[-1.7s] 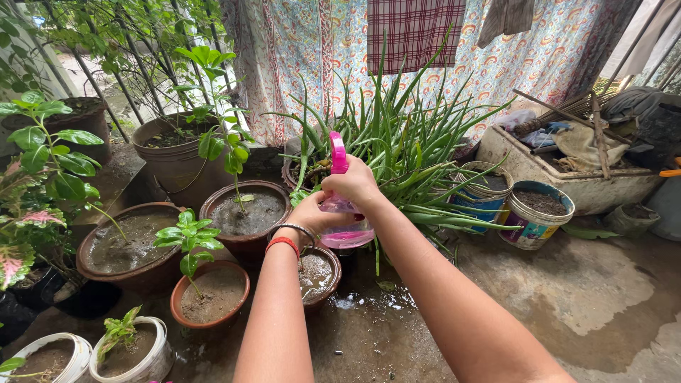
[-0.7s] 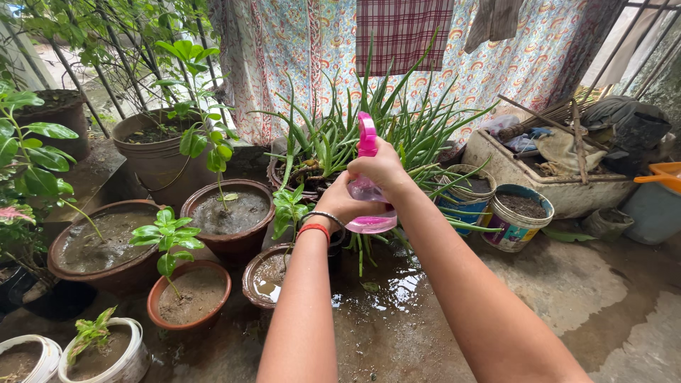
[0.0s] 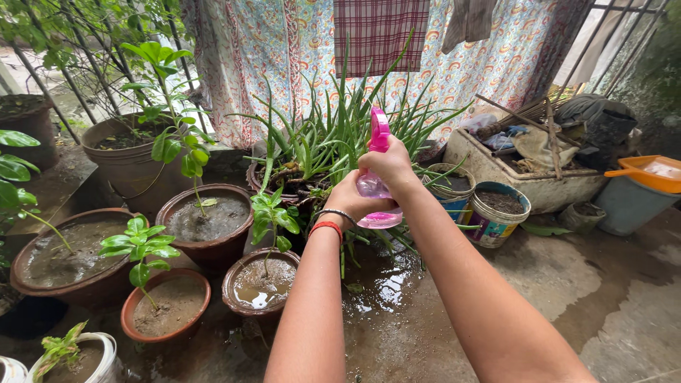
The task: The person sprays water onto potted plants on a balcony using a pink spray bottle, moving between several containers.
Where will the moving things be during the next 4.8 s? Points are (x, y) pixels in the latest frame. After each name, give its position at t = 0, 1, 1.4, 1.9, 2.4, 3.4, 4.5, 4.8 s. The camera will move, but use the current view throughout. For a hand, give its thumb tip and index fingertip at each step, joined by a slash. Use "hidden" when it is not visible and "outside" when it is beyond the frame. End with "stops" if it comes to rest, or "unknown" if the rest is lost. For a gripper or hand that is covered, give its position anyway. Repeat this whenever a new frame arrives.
pink spray bottle: (376, 181) (396, 180) (381, 181) (352, 184) (328, 190) (277, 204) (228, 224) (233, 219)
left hand: (394, 207)/(376, 176) (412, 204)/(395, 173) (400, 204)/(385, 171) (374, 208)/(360, 176) (348, 217)/(340, 188) (300, 229)/(287, 193) (255, 245)/(244, 219) (257, 241)/(241, 209)
right hand: (362, 163)/(369, 147) (383, 160)/(391, 145) (365, 163)/(372, 145) (335, 170)/(341, 147) (311, 174)/(316, 150) (255, 191)/(259, 168) (203, 215)/(206, 187) (209, 207)/(214, 181)

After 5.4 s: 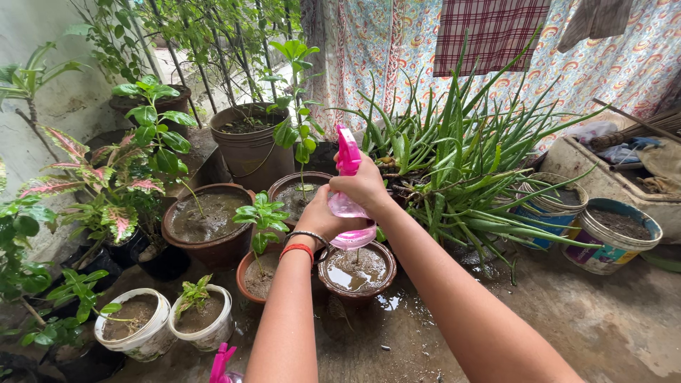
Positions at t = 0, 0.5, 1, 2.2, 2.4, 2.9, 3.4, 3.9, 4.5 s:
pink spray bottle: (348, 199) (349, 202) (350, 204) (350, 213) (342, 209) (262, 203) (166, 184) (117, 146) (82, 131)
left hand: (368, 226)/(339, 189) (364, 232)/(345, 195) (366, 233)/(346, 198) (367, 239)/(352, 202) (360, 241)/(346, 200) (287, 229)/(268, 192) (190, 213)/(172, 180) (151, 171)/(134, 145) (125, 155)/(54, 117)
right hand: (332, 184)/(337, 160) (332, 187)/(332, 162) (335, 190)/(333, 167) (333, 187)/(336, 177) (325, 184)/(326, 166) (234, 175)/(233, 156) (130, 151)/(130, 141) (72, 118)/(67, 106) (25, 104)/(23, 94)

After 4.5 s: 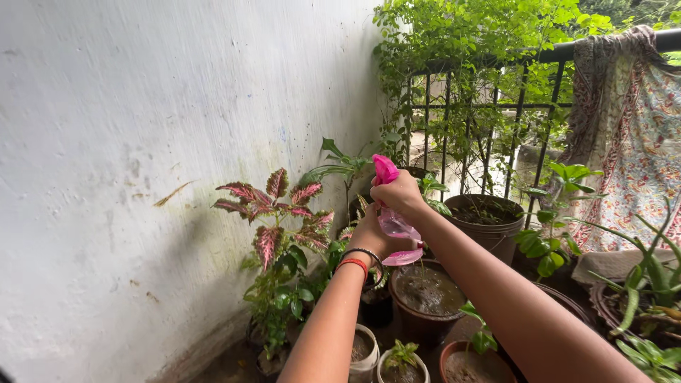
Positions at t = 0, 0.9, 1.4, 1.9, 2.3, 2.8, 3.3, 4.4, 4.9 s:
pink spray bottle: (395, 218) (379, 204) (380, 188) (398, 194) (412, 192) (410, 187) (400, 194) (428, 256) (430, 293)
left hand: (417, 243)/(380, 204) (392, 221)/(379, 205) (396, 205)/(391, 193) (414, 208)/(411, 202) (427, 207)/(424, 202) (424, 206)/(422, 196) (415, 210)/(413, 200) (443, 278)/(440, 265) (456, 318)/(447, 297)
right hand: (374, 196)/(375, 190) (365, 186)/(369, 186) (365, 170)/(368, 169) (378, 179)/(381, 178) (392, 177)/(393, 176) (391, 172)/(391, 169) (386, 177)/(390, 177) (412, 230)/(415, 228) (413, 261)/(414, 258)

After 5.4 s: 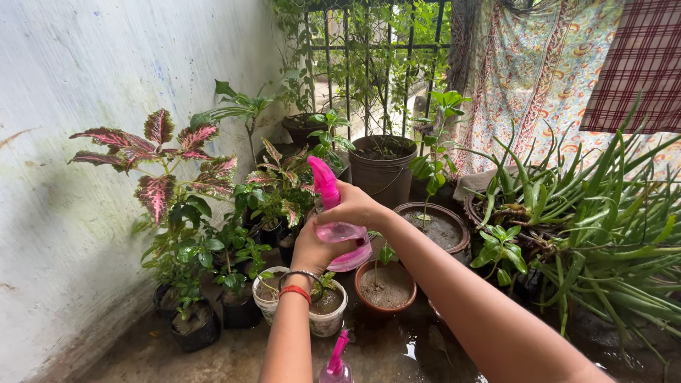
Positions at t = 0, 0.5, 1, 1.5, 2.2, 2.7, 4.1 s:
pink spray bottle: (337, 226) (326, 231) (318, 237) (330, 239) (351, 236) (336, 241) (356, 229)
left hand: (358, 245)/(344, 221) (347, 250)/(330, 222) (338, 259)/(323, 224) (349, 259)/(332, 223) (369, 259)/(355, 228) (352, 261)/(342, 228) (374, 253)/(359, 220)
right hand: (320, 221)/(320, 193) (307, 219)/(308, 195) (301, 224)/(304, 205) (312, 225)/(316, 207) (334, 221)/(338, 206) (319, 224)/(322, 212) (343, 211)/(345, 198)

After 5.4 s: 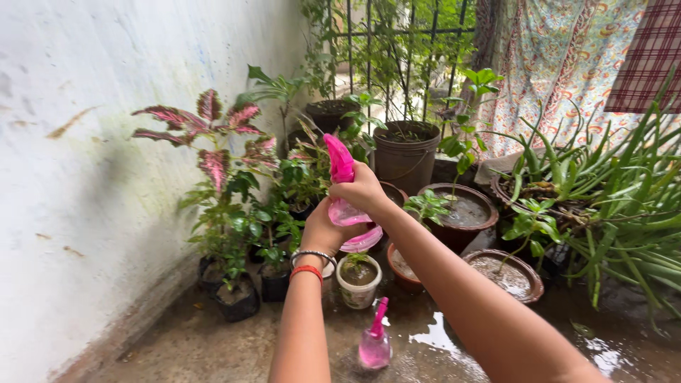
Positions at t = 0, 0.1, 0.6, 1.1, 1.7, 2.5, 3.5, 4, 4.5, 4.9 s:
pink spray bottle: (347, 206) (335, 207) (315, 210) (305, 217) (262, 224) (292, 209) (291, 183) (289, 180) (299, 180) (321, 205)
left hand: (367, 228)/(348, 201) (354, 229)/(335, 199) (329, 230)/(316, 199) (327, 241)/(304, 203) (276, 247)/(261, 213) (306, 235)/(292, 196) (314, 200)/(299, 175) (313, 199)/(294, 171) (324, 200)/(302, 170) (346, 223)/(331, 196)
right hand: (332, 192)/(334, 180) (320, 193)/(321, 183) (295, 196)/(298, 184) (287, 200)/(282, 186) (242, 209)/(242, 196) (275, 193)/(273, 180) (271, 168)/(270, 159) (268, 169)/(267, 160) (278, 169)/(279, 157) (299, 192)/(302, 179)

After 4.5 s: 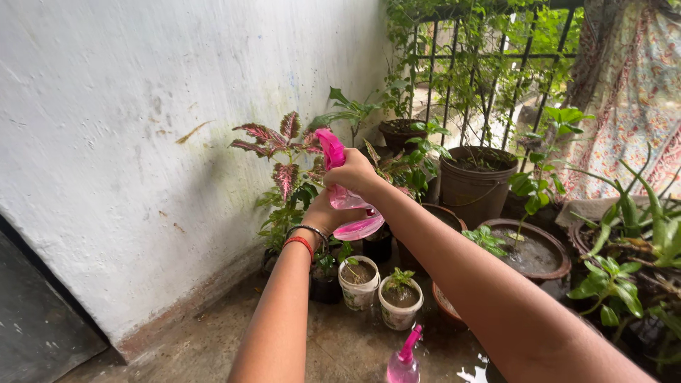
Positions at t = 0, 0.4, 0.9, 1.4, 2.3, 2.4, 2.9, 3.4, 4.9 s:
pink spray bottle: (347, 195) (363, 221) (371, 264) (374, 297) (380, 301) (379, 301) (379, 298) (369, 289) (406, 246)
left hand: (366, 216)/(352, 186) (383, 241)/(375, 213) (388, 286)/(378, 256) (387, 318)/(382, 291) (390, 323)/(389, 302) (390, 321)/(389, 301) (392, 320)/(388, 296) (382, 310)/(376, 283) (420, 269)/(409, 240)
right hand: (329, 183)/(332, 172) (345, 206)/(350, 194) (357, 248)/(362, 234) (361, 283)/(365, 270) (371, 285)/(375, 275) (370, 284)/(374, 273) (374, 283)/(377, 274) (357, 277)/(361, 259) (397, 229)/(404, 216)

